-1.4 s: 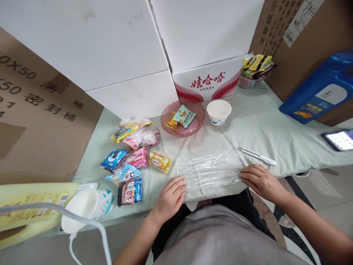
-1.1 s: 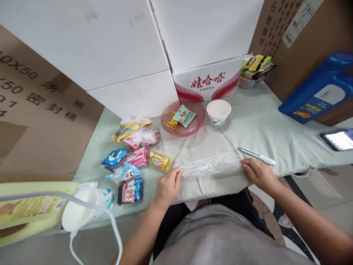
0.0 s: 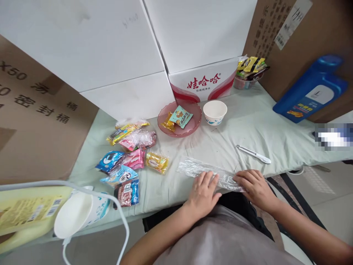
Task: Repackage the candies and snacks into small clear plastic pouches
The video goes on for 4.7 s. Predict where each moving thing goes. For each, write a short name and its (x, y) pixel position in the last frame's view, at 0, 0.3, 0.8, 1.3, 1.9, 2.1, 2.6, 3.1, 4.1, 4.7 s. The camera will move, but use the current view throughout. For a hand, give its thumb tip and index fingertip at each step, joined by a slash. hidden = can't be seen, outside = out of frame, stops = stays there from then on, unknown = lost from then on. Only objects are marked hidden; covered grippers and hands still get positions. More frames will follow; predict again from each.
clear plastic wrap sheet: (212, 174) (215, 166) (206, 161) (211, 166) (213, 163) (214, 164) (208, 159) (213, 157) hidden hidden
white utility knife: (254, 154) (254, 154) (254, 154) (254, 154) (254, 154) (254, 154) (254, 154) (254, 154) (254, 154) (266, 165)
left hand: (218, 193)/(218, 176) (219, 199)/(228, 185) (219, 197)/(219, 177) (207, 166)/(208, 165) (207, 166)/(209, 164) (208, 170)/(211, 169) (199, 167)/(208, 166) (206, 167)/(211, 164) (202, 164)/(205, 165) (158, 166)/(165, 155)
right hand: (240, 185)/(233, 178) (248, 179)/(242, 179) (207, 148)/(203, 144) (206, 149)/(204, 146) (221, 182)/(216, 179) (220, 183)/(215, 183) (209, 151)/(210, 152) (218, 142)/(218, 141) (220, 118)/(218, 118) (243, 155)/(239, 148)

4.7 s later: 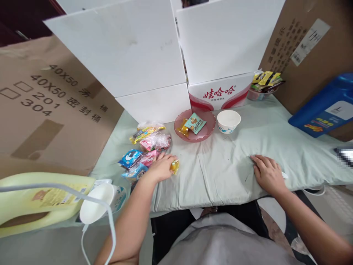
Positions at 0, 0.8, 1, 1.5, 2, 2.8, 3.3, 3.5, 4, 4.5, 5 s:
yellow snack packet: (174, 166) (199, 175) (210, 170) (207, 177) (202, 171) (199, 172) (197, 177) (195, 187) (199, 171) (198, 169) (199, 133)
clear plastic wrap sheet: (175, 166) (203, 169) (210, 168) (207, 175) (209, 168) (194, 170) (199, 167) (199, 172) (199, 175) (204, 172) (205, 157)
white utility knife: (283, 175) (233, 171) (242, 167) (264, 168) stops
left hand: (172, 168)/(178, 158) (203, 178)/(198, 164) (203, 177)/(201, 165) (204, 176)/(207, 172) (178, 169)/(181, 168) (163, 175)/(163, 175) (192, 178)/(192, 172) (184, 192)/(185, 193) (192, 186)/(193, 175) (191, 173)/(195, 165) (198, 139)/(192, 129)
right hand: (256, 165)/(252, 157) (212, 176)/(203, 173) (233, 168)/(223, 164) (210, 180)/(206, 167) (237, 165)/(238, 168) (216, 168)/(210, 162) (210, 187)/(209, 163) (210, 191)/(208, 164) (210, 191)/(208, 165) (210, 189)/(208, 165) (210, 182)/(210, 158)

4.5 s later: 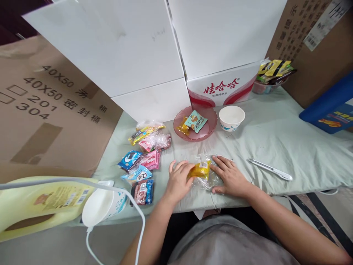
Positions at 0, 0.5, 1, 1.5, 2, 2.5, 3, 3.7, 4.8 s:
yellow snack packet: (199, 170) (199, 132) (196, 134) stops
clear plastic wrap sheet: (205, 174) (206, 158) (207, 174) (205, 175) (207, 181) (206, 178) (209, 180) (207, 181) (217, 184)
left hand: (192, 174)/(195, 166) (198, 139)/(191, 129) (189, 181)/(191, 181) (205, 179)/(207, 169) (202, 182)/(203, 168) (196, 184)/(196, 174) (201, 194)/(201, 184) (180, 173)/(178, 170) (218, 198)/(223, 188)
right hand: (211, 191)/(209, 166) (212, 184)/(211, 159) (223, 174)/(219, 168) (210, 186)/(207, 171) (218, 198)/(213, 167) (229, 200)/(224, 177) unknown

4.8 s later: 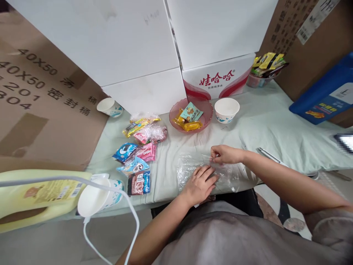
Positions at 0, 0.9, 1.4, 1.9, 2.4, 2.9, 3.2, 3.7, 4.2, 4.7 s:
left hand: (213, 185)/(218, 177) (214, 186)/(221, 178) (193, 169)/(195, 164) (193, 175)/(192, 177) (195, 188)/(195, 189) (192, 166)/(192, 160) (190, 165)/(190, 158) (211, 183)/(215, 169) (196, 176)/(198, 162) (189, 187)/(189, 190)
right hand: (214, 163)/(214, 159) (219, 157)/(216, 153) (223, 158)/(218, 151) (229, 168)/(232, 169) (250, 194)/(248, 199) (240, 162)/(239, 154) (240, 158)/(239, 153) (242, 156)/(241, 150) (222, 173)/(217, 159) (228, 183)/(222, 160)

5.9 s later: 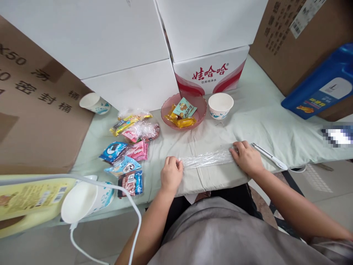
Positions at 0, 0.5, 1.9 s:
left hand: (179, 162)/(179, 162) (214, 183)/(214, 165) (202, 171)/(206, 165)
right hand: (232, 149)/(234, 145) (232, 164)/(233, 164) (213, 178)/(206, 168)

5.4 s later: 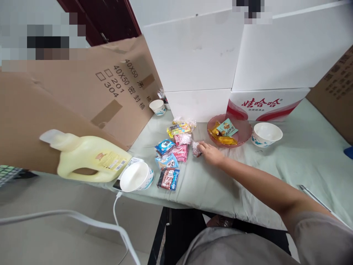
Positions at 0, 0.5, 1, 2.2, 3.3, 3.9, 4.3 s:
dark red snack packet: (196, 149) (215, 166) (221, 170) (231, 170) (237, 177) stops
clear plastic wrap sheet: (196, 148) (214, 165) (221, 168) (230, 168) (232, 172) (224, 177) (229, 187)
white utility knife: (317, 199) (317, 199) (304, 195) (314, 190) stops
right hand: (205, 153)/(197, 149) (230, 174)/(217, 168) (295, 191)/(293, 184) (264, 182)/(263, 172) (254, 186)/(251, 185) (249, 173)/(246, 168) (235, 188)/(234, 166)

